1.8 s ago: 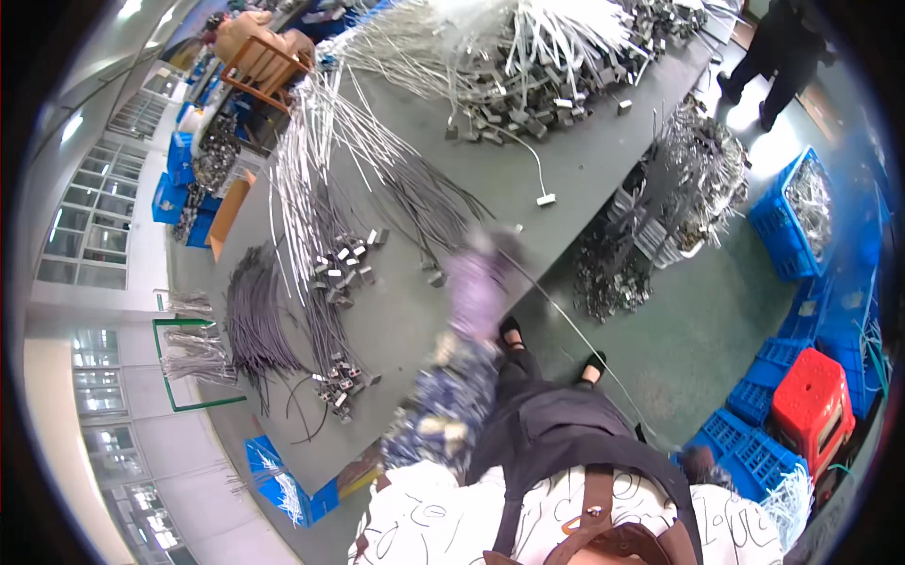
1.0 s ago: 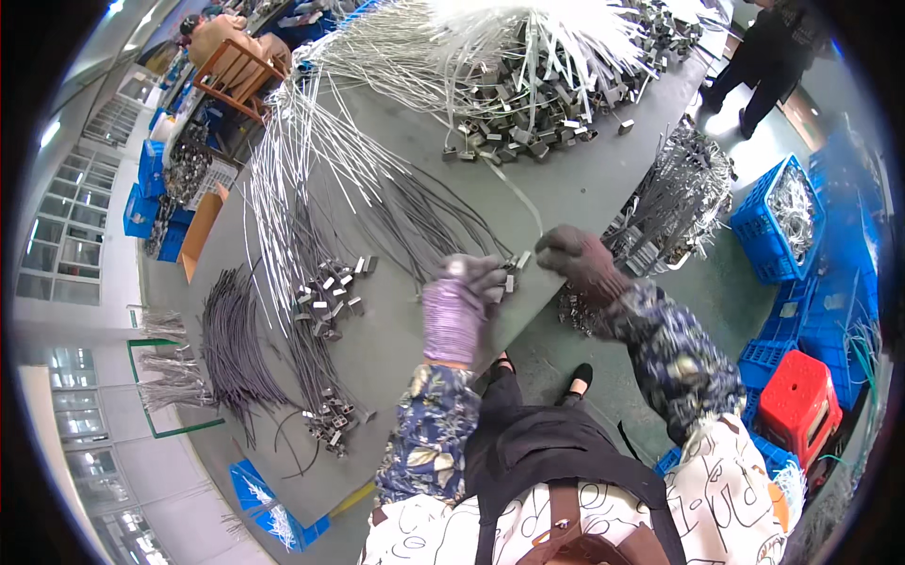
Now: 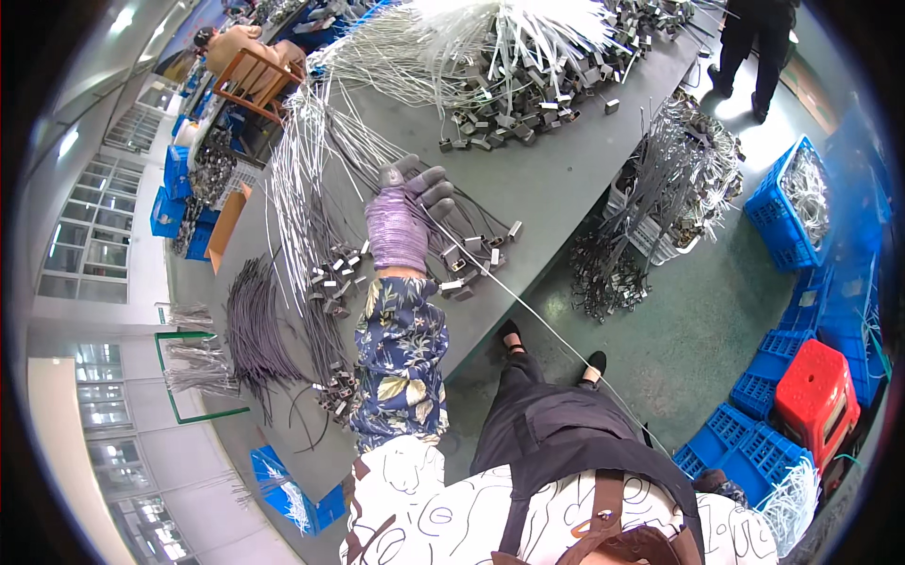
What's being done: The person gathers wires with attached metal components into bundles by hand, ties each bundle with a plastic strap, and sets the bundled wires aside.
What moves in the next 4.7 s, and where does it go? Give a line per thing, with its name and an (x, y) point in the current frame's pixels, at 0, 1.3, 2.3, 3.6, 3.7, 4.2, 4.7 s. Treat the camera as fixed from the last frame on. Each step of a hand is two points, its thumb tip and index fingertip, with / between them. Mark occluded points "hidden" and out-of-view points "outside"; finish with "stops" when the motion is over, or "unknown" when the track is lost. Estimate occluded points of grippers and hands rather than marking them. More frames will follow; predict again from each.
few thin black sleeves: (371, 167) (378, 188) hidden (411, 198) (370, 191) (328, 172) (401, 244)
bunch of sleeved wires with metal ends: (375, 162) (382, 203) (360, 241) (356, 251) stops
wire with metal end: (544, 325) (413, 182) hidden hidden hidden hidden hidden
wire with metal end: hidden hidden (445, 105) (564, 330) (562, 320) (547, 325) (539, 315)
left hand: (385, 170)/(412, 164) (401, 219)/(408, 236) (323, 324)/(331, 327) (470, 224)/(481, 221) (421, 197)/(435, 194) (372, 180)/(388, 178) (431, 239)/(451, 236)
right hand: (692, 487)/(697, 484) (483, 246)/(498, 217) (447, 171)/(455, 164) (685, 491)/(692, 488) (686, 494)/(692, 494) (689, 481)/(692, 486) (678, 435)/(681, 434)

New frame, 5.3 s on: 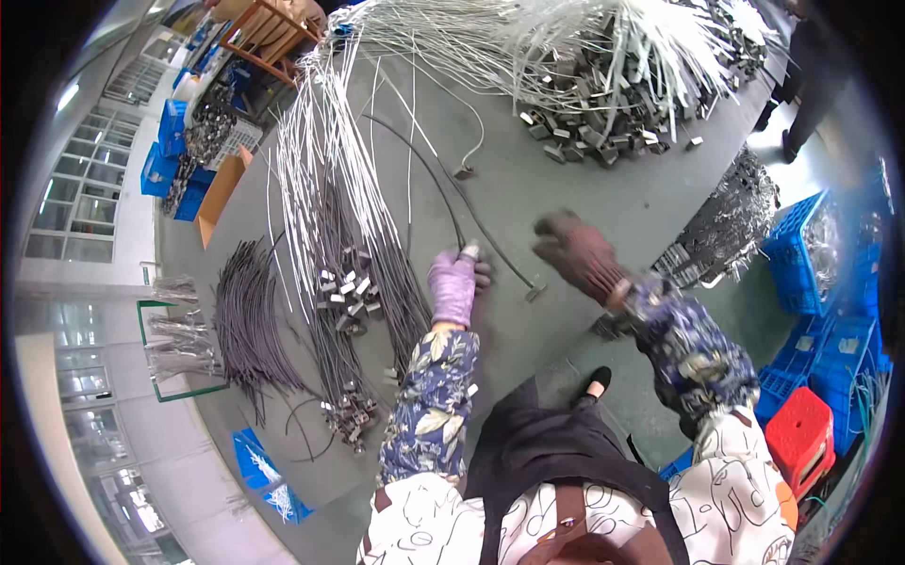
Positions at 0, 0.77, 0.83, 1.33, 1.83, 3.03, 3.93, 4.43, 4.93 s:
few thin black sleeves: (445, 198) (563, 204) (570, 216) (410, 146) (591, 288) (500, 229) (449, 161) hidden hidden
wire with metal end: (460, 99) (563, 192) (584, 239) (604, 344) (593, 313) (448, 157) stops
wire with metal end: hidden hidden hidden hidden hidden (589, 176) (603, 351) (588, 282) (553, 175)
left hand: (480, 239)/(485, 253) (578, 239)/(583, 253) (573, 249)/(581, 261) (456, 173)/(481, 166) (616, 338)/(623, 350) (540, 268)/(555, 267) (493, 187)/(508, 180) (634, 346)/(636, 335) (593, 291)/(588, 287)
right hand: (539, 242)/(543, 219) (624, 376)/(630, 369) (646, 403)/(652, 397) (675, 504)/(681, 502) (673, 496)/(679, 494) (617, 244)/(618, 239) (675, 521)/(683, 517) (677, 513)/(682, 513) (623, 365)/(621, 346)

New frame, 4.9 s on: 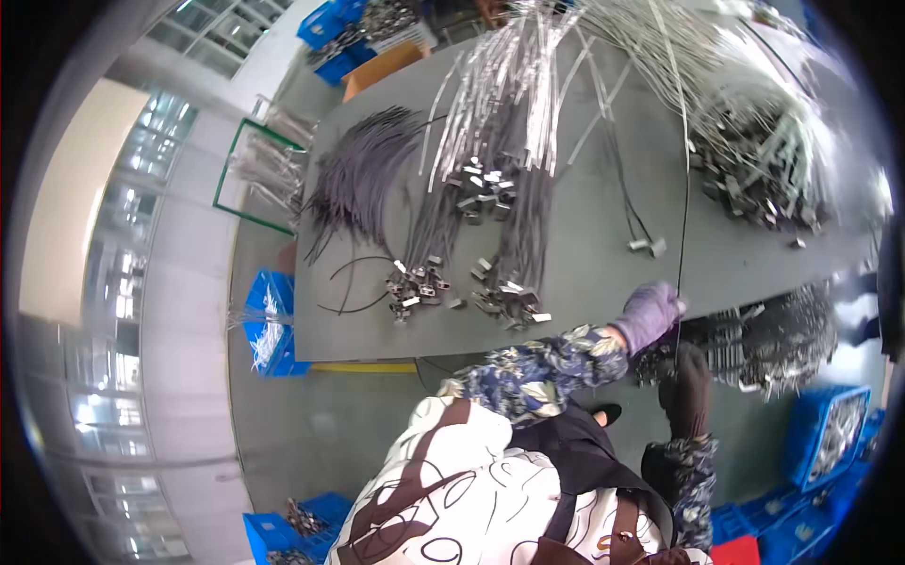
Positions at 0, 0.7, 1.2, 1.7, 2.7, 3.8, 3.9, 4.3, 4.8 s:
handful of black sleeves: hidden (364, 199) (377, 195) (338, 181) (599, 212) (617, 207) (612, 207) (693, 254) (678, 177)
wire with metal end: (686, 198) (620, 145) (620, 145) (620, 145) hidden hidden hidden hidden hidden
wire with metal end: hidden hidden hidden hidden hidden (737, 193) (730, 218) (733, 272) (675, 363)
left hand: (681, 293)/(677, 291) (389, 219)/(366, 212) (390, 208)/(387, 211) (360, 188)/(357, 183) (638, 229)/(644, 230) (629, 281)/(626, 289) (627, 274)/(624, 283) (704, 288)/(707, 300) (703, 208)/(703, 216)
right hand: (672, 373)/(678, 356) (673, 308)/(678, 307) (676, 309)/(680, 309) (676, 306)/(680, 306) (692, 287)/(648, 275) (710, 214)/(724, 222) (706, 244)/(715, 252) (698, 379)/(698, 379) outside

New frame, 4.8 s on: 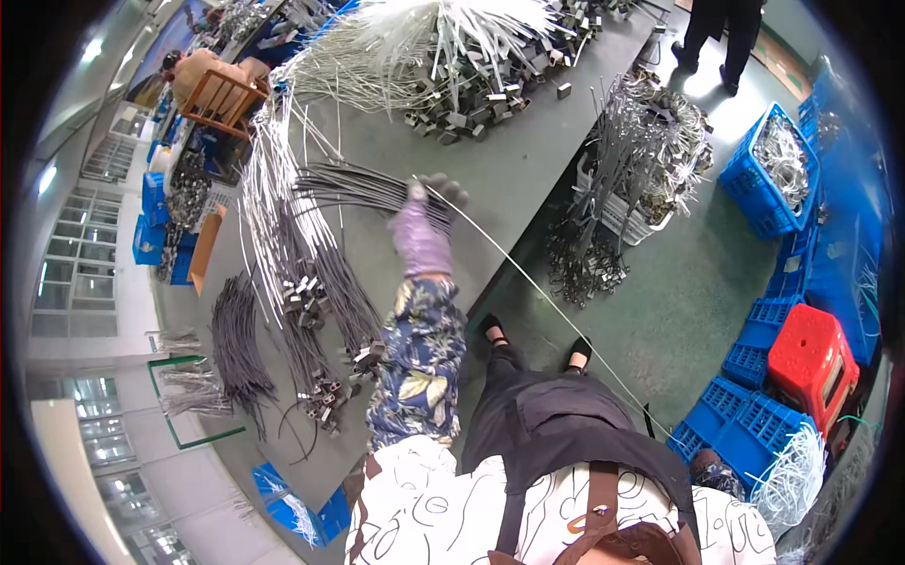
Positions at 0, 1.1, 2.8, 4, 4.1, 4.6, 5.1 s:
handful of black sleeves: (371, 188) (341, 229) (297, 158) (313, 198) (311, 190) (398, 223) (332, 243)
wire with metal end: (537, 290) (413, 226) hidden hidden hidden hidden hidden
wire with metal end: hidden hidden (518, 322) (497, 347) (497, 349) (501, 335) (480, 297)
left hand: (414, 183)/(427, 184) (425, 229)/(433, 236) (360, 154)/(375, 155) (360, 192)/(375, 190) (352, 188)/(367, 185) (447, 261)/(458, 262) (404, 245)/(423, 243)
right hand: (691, 468)/(694, 464) (573, 310)/(579, 305) (676, 464)/(681, 463) (690, 467)/(696, 465) (689, 464)/(694, 464) (688, 458)/(693, 459) (635, 375)/(644, 374)

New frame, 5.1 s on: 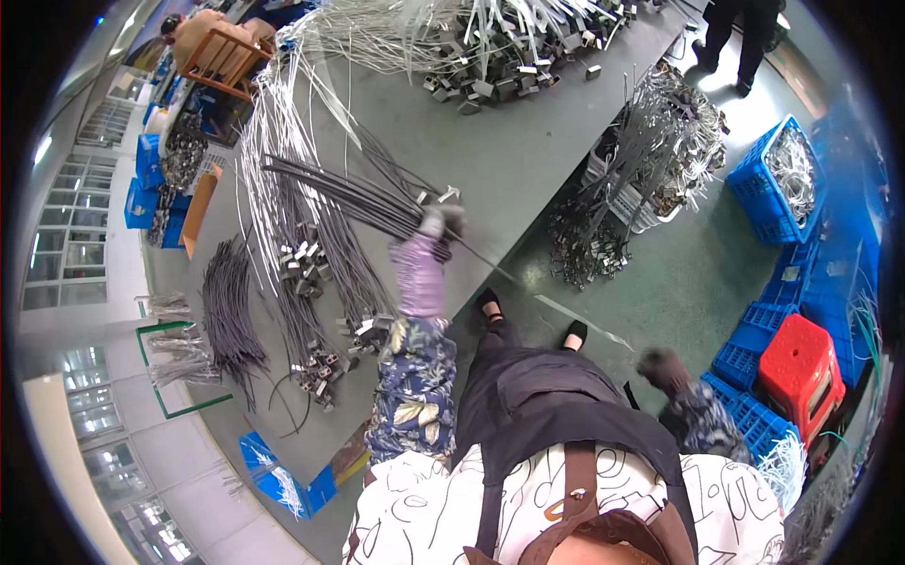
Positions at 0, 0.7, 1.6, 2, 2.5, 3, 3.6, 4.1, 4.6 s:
bundle of white plastic straps: (516, 7) (516, 7) (489, 7) outside outside stops
handful of black sleeves: (361, 202) (375, 167) (368, 186) (373, 186) (376, 171) (372, 168) (422, 161) (383, 150) (291, 123)
wire with metal end: (502, 273) (394, 156) (375, 142) (375, 142) (375, 142) hidden hidden hidden hidden
wire with metal end: hidden hidden hidden hidden hidden (426, 78) (444, 126) (573, 278) (567, 275)
left hand: (440, 211)/(457, 212) (409, 172)/(423, 174) (403, 206)/(410, 214) (408, 204)/(414, 213) (406, 201)/(411, 207) (403, 193)/(409, 199) (480, 184)/(501, 182) (444, 148)/(456, 147) (345, 102)/(361, 100)
right hand: (640, 369)/(648, 369) (474, 242)/(464, 219) outside outside (526, 30)/(535, 25) (515, 92)/(519, 70) (549, 234)/(547, 243) (692, 441)/(693, 444) (690, 428)/(691, 427)

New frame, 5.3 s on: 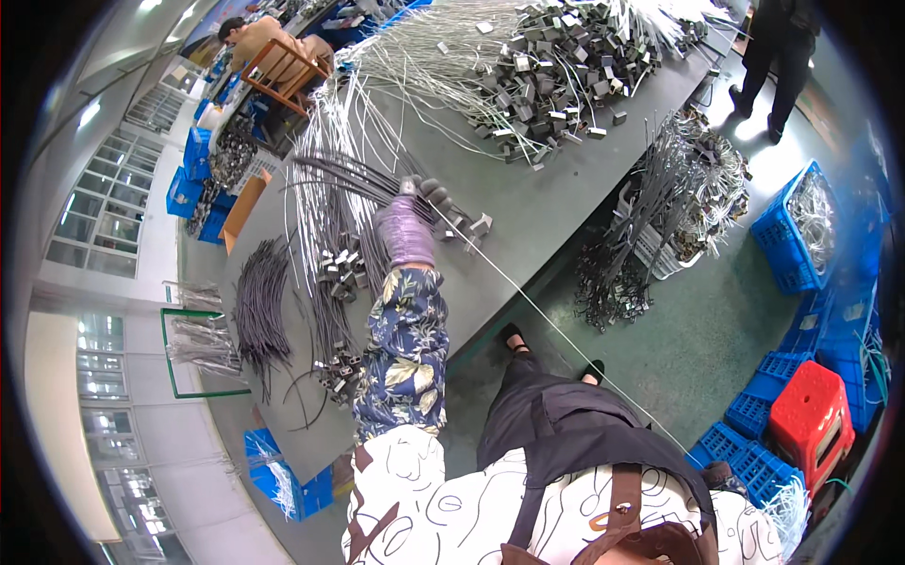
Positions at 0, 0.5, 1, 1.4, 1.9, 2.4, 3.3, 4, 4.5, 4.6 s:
handful of black sleeves: (361, 178) (361, 182) (373, 219) (463, 186) (446, 185) (482, 147) (481, 190) (459, 152) (377, 129) (373, 125)
wire with metal end: (552, 322) (564, 330) (515, 303) (413, 175) hidden hidden hidden hidden hidden hidden
wire with metal end: hidden hidden hidden hidden (486, 135) (519, 135) (507, 136) (584, 299) (568, 296) (567, 298)
wire with metal end: hidden hidden hidden hidden (471, 111) (534, 125) (514, 124) (510, 141) stops
left hand: (405, 182)/(417, 181) (414, 184)/(425, 185) (442, 220)/(459, 223) (473, 220)/(472, 234) (484, 201)/(497, 203) (519, 178)/(530, 186) (519, 223)/(538, 226) (488, 162)/(498, 164) (411, 129)/(425, 127) (409, 128)/(423, 126)
right hand: (698, 473)/(701, 477) (699, 474)/(700, 477) (673, 419)/(677, 424) (503, 241)/(519, 229) (536, 223)/(536, 225) (585, 220)/(592, 216) (568, 211)/(572, 203) (671, 492)/(678, 493) (672, 484)/(678, 480) (671, 486)/(677, 480)

